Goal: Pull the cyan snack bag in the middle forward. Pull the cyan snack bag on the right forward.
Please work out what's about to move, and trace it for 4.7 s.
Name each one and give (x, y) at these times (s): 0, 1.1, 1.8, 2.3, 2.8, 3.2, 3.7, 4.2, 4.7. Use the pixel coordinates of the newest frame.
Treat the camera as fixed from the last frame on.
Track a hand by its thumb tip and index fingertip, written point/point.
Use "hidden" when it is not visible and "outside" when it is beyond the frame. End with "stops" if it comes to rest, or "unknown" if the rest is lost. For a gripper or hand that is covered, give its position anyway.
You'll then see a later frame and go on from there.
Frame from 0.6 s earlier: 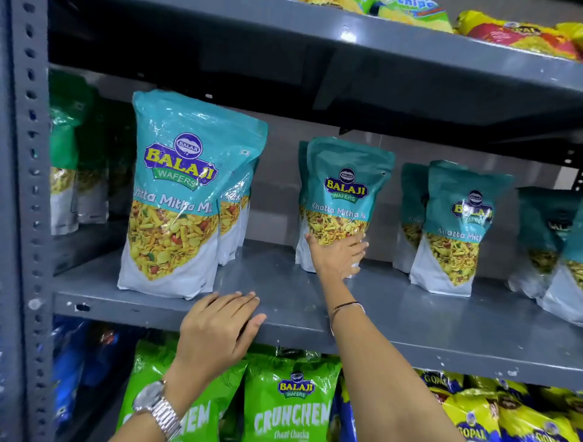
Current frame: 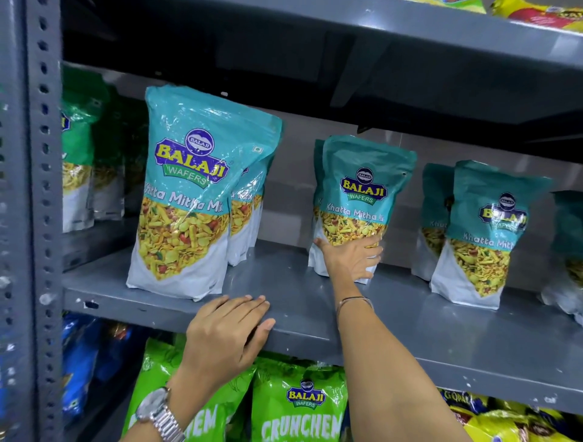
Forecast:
cyan Balaji snack bag: (359, 209) (368, 215) (377, 220) (376, 221) stops
left hand: (269, 313)/(265, 303) (269, 319)/(264, 310) (270, 327)/(260, 316) (270, 325)/(259, 314) (351, 376)/(348, 348) (494, 377)/(481, 345) (478, 375)/(454, 348) (481, 377)/(448, 345) (477, 377)/(450, 346)
right hand: (314, 237)/(381, 239) (315, 255)/(396, 256) (313, 269)/(409, 271) (313, 268)/(409, 269) (468, 261)/(529, 277) outside (499, 266)/(540, 266) (448, 255)/(516, 258) (443, 261)/(513, 261)

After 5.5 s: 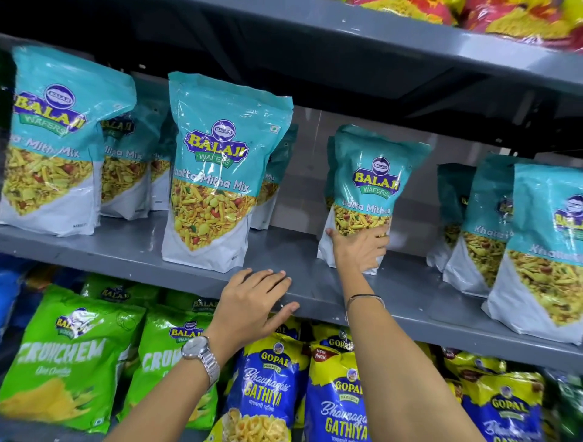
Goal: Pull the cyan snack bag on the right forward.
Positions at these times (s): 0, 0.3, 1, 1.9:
cyan Balaji snack bag: (369, 200) (374, 201) (386, 209) (373, 205)
right hand: (326, 227)/(388, 227) (328, 233)/(395, 233) (329, 249)/(414, 248) (322, 244)/(402, 238)

